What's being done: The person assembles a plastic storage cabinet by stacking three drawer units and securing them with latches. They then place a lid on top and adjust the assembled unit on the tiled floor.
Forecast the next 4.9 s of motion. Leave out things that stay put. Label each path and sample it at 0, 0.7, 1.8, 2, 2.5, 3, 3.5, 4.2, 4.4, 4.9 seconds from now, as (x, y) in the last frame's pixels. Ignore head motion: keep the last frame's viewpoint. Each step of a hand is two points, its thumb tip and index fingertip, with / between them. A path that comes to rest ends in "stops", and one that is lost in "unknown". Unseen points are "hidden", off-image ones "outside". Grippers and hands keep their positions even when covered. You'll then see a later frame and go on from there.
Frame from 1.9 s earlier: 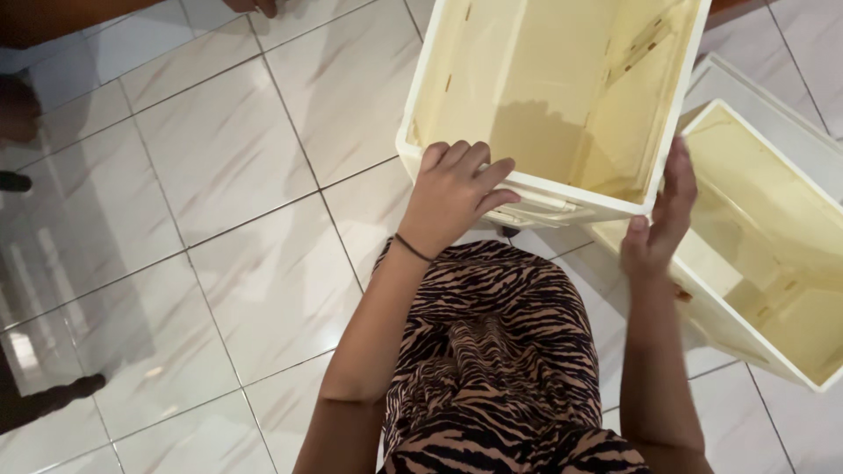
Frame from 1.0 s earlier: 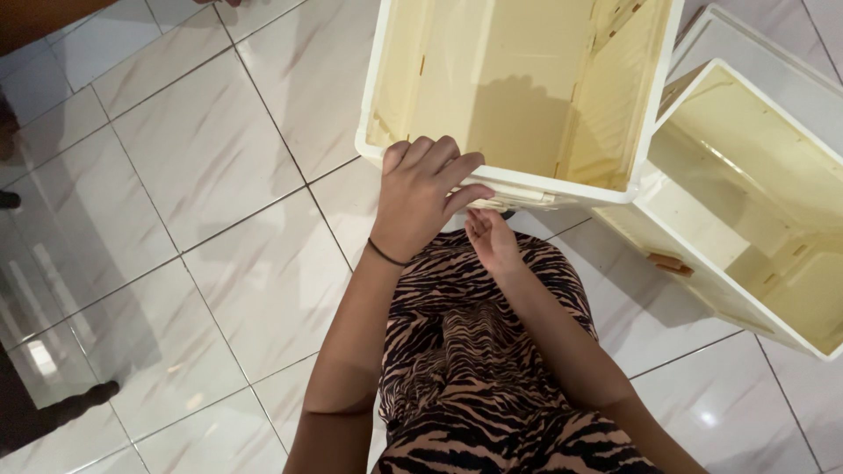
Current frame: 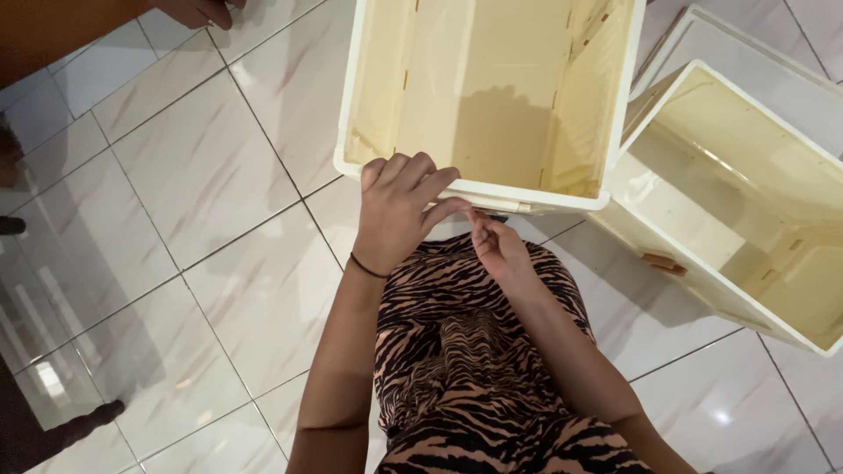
cream two-tier cabinet on wheels: (487, 90) (413, 78) (418, 47) (404, 64) (364, 71) (282, 56) stops
cream single drawer unit: (731, 211) (731, 211) (731, 211) (731, 211) (731, 211) (731, 211) (694, 241) (768, 269) (825, 248) (769, 60)
left hand: (467, 204)/(453, 174) (357, 188)/(353, 190) (364, 212)/(356, 193) (308, 212)/(306, 194) (363, 245)/(350, 220) (518, 199)/(514, 166) (518, 184)/(521, 159) (546, 195)/(551, 160) (538, 195)/(536, 147) (444, 80)/(419, 60)
right hand: (485, 220)/(476, 210) (457, 263)/(439, 258) (486, 113)/(482, 93) (447, 143)/(446, 119) (451, 189)/(445, 153) (716, 310)/(738, 301) (717, 346)/(738, 345) (797, 397)/(815, 395) (833, 337)/outside (837, 203)/outside

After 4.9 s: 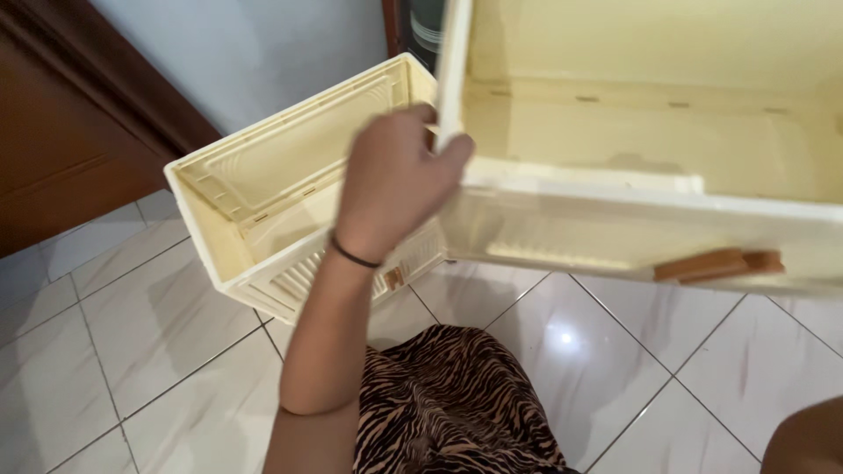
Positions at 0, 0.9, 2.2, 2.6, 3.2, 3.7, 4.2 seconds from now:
cream single drawer unit: (659, 132) (391, 97) (427, 107) (417, 111) (407, 121) (394, 112) (389, 112)
left hand: (462, 146)/(444, 144) (158, 248)/(152, 222) (343, 283)/(329, 273) (337, 278)/(321, 278) (326, 283)/(305, 277) (317, 279)/(297, 268) (370, 252)/(331, 268)
right hand: (785, 242)/(796, 226) (636, 103)/(641, 83) (561, 167)/(562, 141) (546, 155)/(554, 125) (542, 173)/(554, 137) (531, 174)/(545, 142) (527, 176)/(532, 155)

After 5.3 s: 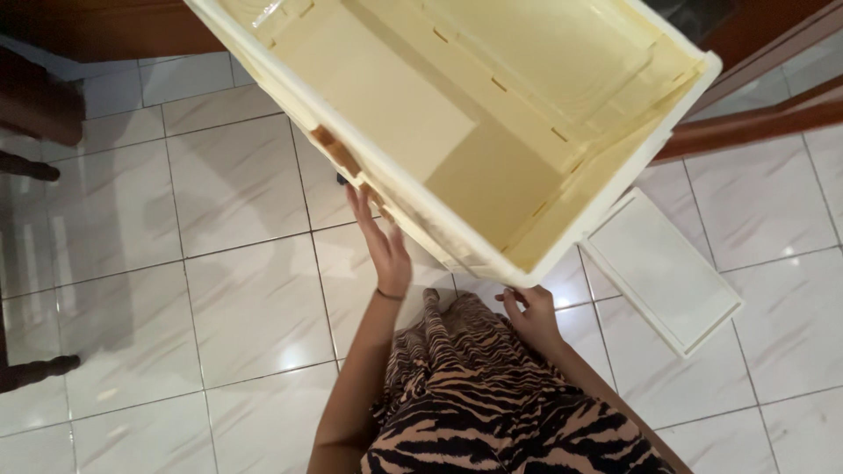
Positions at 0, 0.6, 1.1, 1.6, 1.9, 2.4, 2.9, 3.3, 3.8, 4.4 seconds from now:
cream two-tier cabinet on wheels: (402, 230) hidden hidden hidden hidden hidden hidden (473, 271) hidden hidden
cream single drawer unit: (468, 125) (453, 121) (447, 121) (450, 117) (449, 117) (442, 114) (457, 102) (455, 105) (431, 90) (431, 82)
left hand: (392, 219)/(360, 189) (528, 272)/(515, 249) (516, 278)/(505, 262) (512, 281)/(499, 267) (514, 282)/(501, 268) (515, 276)/(502, 261) (472, 256)/(456, 211) (479, 235)/(466, 181) (653, 66)/(656, 70) (667, 114)/(671, 95)
right hand: (504, 292)/(497, 278) (529, 238)/(520, 229) (532, 246)/(524, 244) (527, 265)/(519, 247) (516, 271)/(507, 259) (505, 264)/(504, 260) (570, 241)/(569, 220) (723, 101)/(727, 78) (674, 100)/(694, 95) (685, 112)/(692, 100)

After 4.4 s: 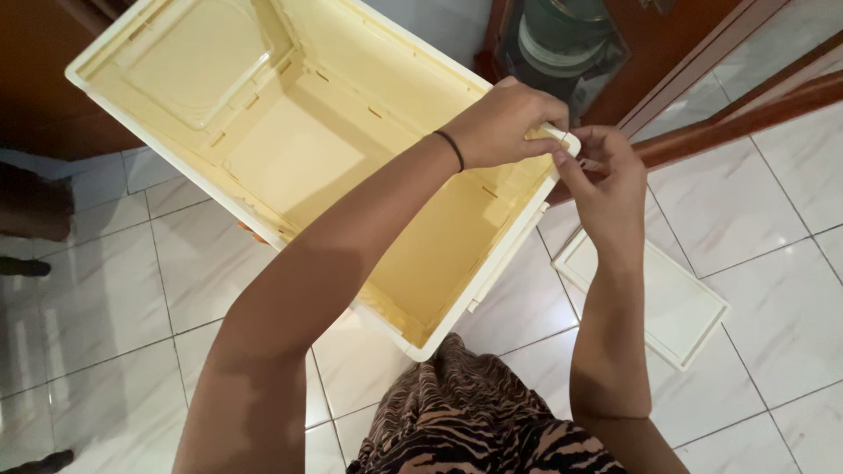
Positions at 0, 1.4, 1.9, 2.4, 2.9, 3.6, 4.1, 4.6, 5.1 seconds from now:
cream two-tier cabinet on wheels: hidden hidden hidden hidden (358, 293) (391, 302) (429, 292) (438, 282) hidden
cream single drawer unit: (329, 158) (325, 175) (326, 169) (333, 165) (346, 172) (371, 175) (394, 177) (403, 163) (403, 218)
left hand: (556, 153)/(558, 136) (553, 149)/(565, 133) (559, 144)/(563, 135) (474, 133)/(502, 56) (242, 183)/(217, 187) (346, 277)/(290, 284) (396, 285)/(349, 301) (396, 267)/(356, 228) (438, 152)/(436, 78)
right hand: (566, 152)/(572, 140) (575, 141)/(570, 141) (563, 172)/(583, 144) (388, 362)/(390, 309) (460, 332)/(451, 306) (596, 242)/(590, 225) (636, 188)/(623, 178) (624, 154)/(628, 136) (600, 284)/(649, 246)

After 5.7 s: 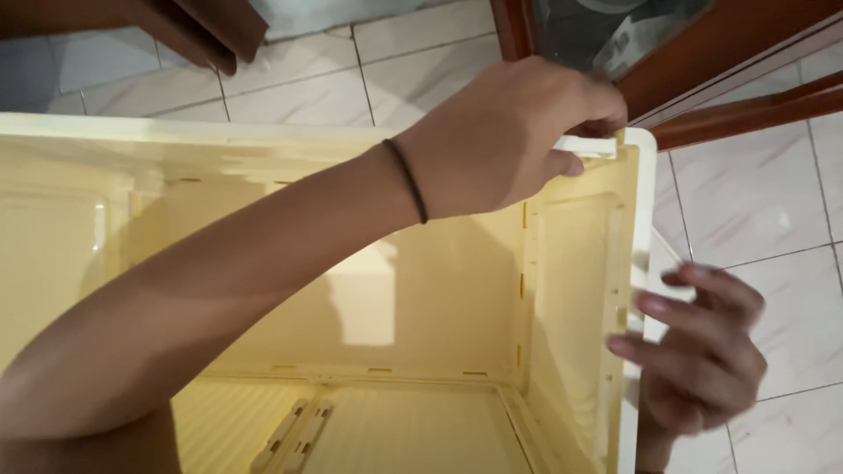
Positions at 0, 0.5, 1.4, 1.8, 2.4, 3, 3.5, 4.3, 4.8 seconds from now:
cream single drawer unit: (342, 303) (354, 282) (364, 278) (364, 282) (356, 287) (351, 297) (350, 308) (313, 334) (296, 288)
left hand: (583, 169)/(619, 119) (571, 153)/(598, 103) (564, 168)/(608, 134) (580, 155)/(615, 116) (585, 142)/(619, 108) (596, 153)/(580, 172) (597, 140)/(597, 140) (590, 171)/(602, 128) outside
right hand: (679, 385)/(628, 342) (703, 376)/(620, 346) (705, 384)/(614, 352) (707, 391)/(617, 361) (694, 377)/(617, 348) (681, 370)/(615, 348) (677, 374)/(609, 353) (657, 383)/(603, 344) outside/(675, 412)

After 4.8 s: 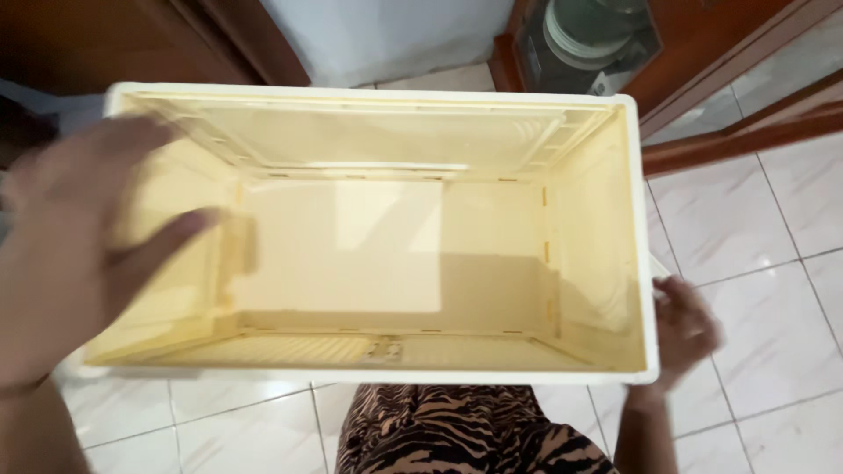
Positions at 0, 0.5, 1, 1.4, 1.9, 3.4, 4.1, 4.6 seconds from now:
cream two-tier cabinet on wheels: hidden hidden (364, 325) (394, 304) hidden (395, 315) hidden hidden
cream single drawer unit: (375, 237) (408, 215) (422, 182) (432, 163) (451, 166) (482, 195) (532, 225) (484, 203)
left hand: (204, 223)/(160, 137) (195, 316)/(206, 292) (240, 321)/(250, 290) (299, 327)/(308, 299) (316, 344)/(329, 310) (345, 298)/(313, 265) (408, 333)/(368, 293) (393, 323)/(349, 296)
right hand: (683, 349)/(694, 302) (590, 329)/(641, 307) (606, 250)/(619, 227) (570, 204)/(608, 187) (465, 270)/(483, 247) (486, 313)/(487, 310) (521, 332)/(512, 322) (468, 339)/(461, 330)

